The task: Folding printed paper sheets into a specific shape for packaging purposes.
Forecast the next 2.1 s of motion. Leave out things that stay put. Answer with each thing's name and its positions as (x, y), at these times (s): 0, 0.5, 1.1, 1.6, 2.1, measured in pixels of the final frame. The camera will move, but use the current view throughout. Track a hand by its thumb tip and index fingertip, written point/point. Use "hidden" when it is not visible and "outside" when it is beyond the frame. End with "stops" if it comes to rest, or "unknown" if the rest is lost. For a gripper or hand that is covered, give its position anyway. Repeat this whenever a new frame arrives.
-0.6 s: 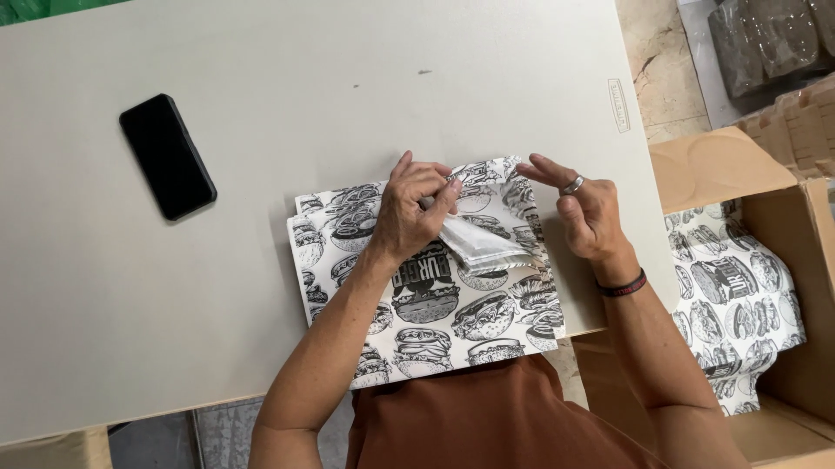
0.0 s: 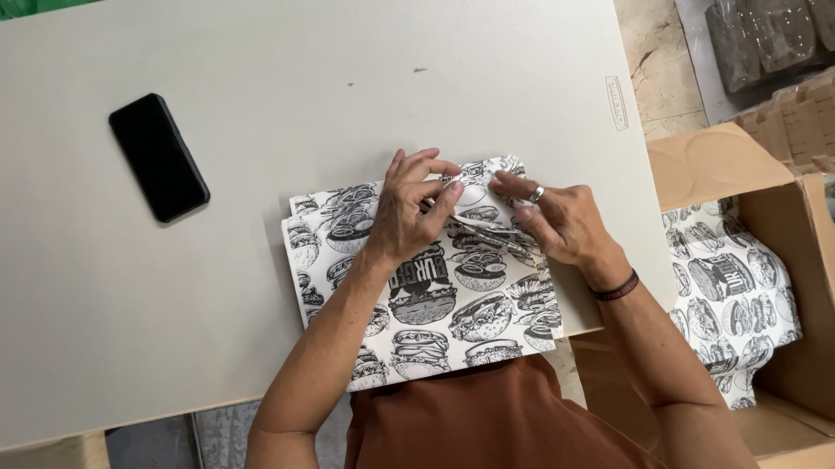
left hand: (464, 186)/(451, 215) (443, 181)/(447, 196) (453, 180)/(443, 216) (446, 182)/(440, 224) (445, 174)/(442, 203)
right hand: (522, 207)/(494, 173) (557, 190)/(517, 158) (547, 205)/(500, 171) (540, 195)/(509, 161) (553, 203)/(510, 162)

